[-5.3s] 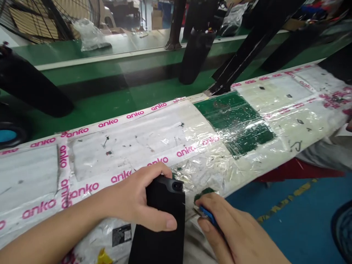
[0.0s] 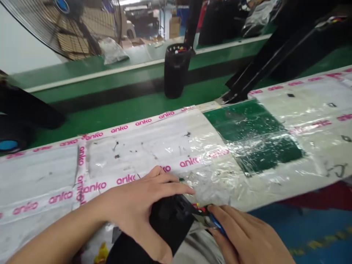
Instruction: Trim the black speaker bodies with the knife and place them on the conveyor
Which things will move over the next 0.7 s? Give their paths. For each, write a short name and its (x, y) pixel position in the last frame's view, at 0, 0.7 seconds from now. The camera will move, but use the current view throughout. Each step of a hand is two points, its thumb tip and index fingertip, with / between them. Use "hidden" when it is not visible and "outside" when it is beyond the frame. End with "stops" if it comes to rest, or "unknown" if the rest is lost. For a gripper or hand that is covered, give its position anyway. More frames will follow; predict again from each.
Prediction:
left hand: outside/(195, 196) (166, 256)/(194, 193)

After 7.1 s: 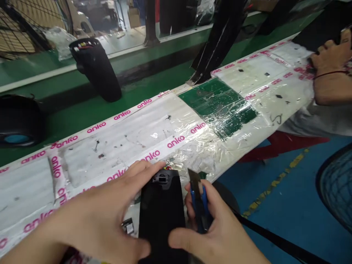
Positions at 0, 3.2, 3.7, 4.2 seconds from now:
black speaker body: (162, 219) (165, 199) stops
left hand: (149, 234)/(165, 169) (179, 215)/(161, 184) (179, 216)/(162, 184) (177, 216)/(165, 184)

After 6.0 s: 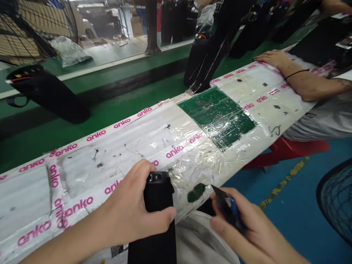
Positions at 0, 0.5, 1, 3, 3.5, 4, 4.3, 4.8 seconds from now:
black speaker body: (155, 222) (171, 218) (159, 225) (160, 211) (160, 209) (161, 219) stops
blue utility knife: (230, 211) (206, 212) (200, 213) hidden (192, 195) (217, 193) (199, 206) (191, 196)
left hand: (165, 205)/(158, 181) (163, 224)/(164, 179) (168, 229)/(157, 189) (167, 228)/(158, 187) (171, 230)/(159, 190) (169, 224)/(155, 190) (174, 214)/(156, 191) (162, 212)/(159, 187)
right hand: (211, 211)/(207, 199) (193, 221)/(192, 195) (190, 210)/(184, 197) unknown

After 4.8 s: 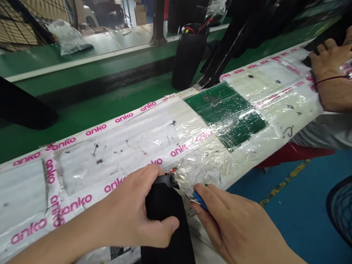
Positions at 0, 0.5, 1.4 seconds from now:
black speaker body: (166, 224) (166, 219) (166, 216)

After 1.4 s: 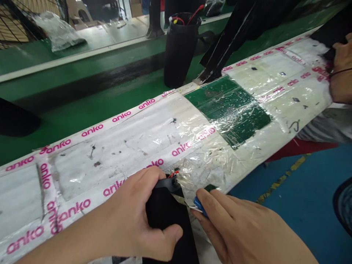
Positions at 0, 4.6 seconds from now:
black speaker body: (169, 224) (156, 235)
blue utility knife: (200, 206) (204, 221)
left hand: (169, 222)/(168, 191) (155, 201)/(139, 155)
right hand: (204, 208)/(194, 201) (185, 243)/(186, 208)

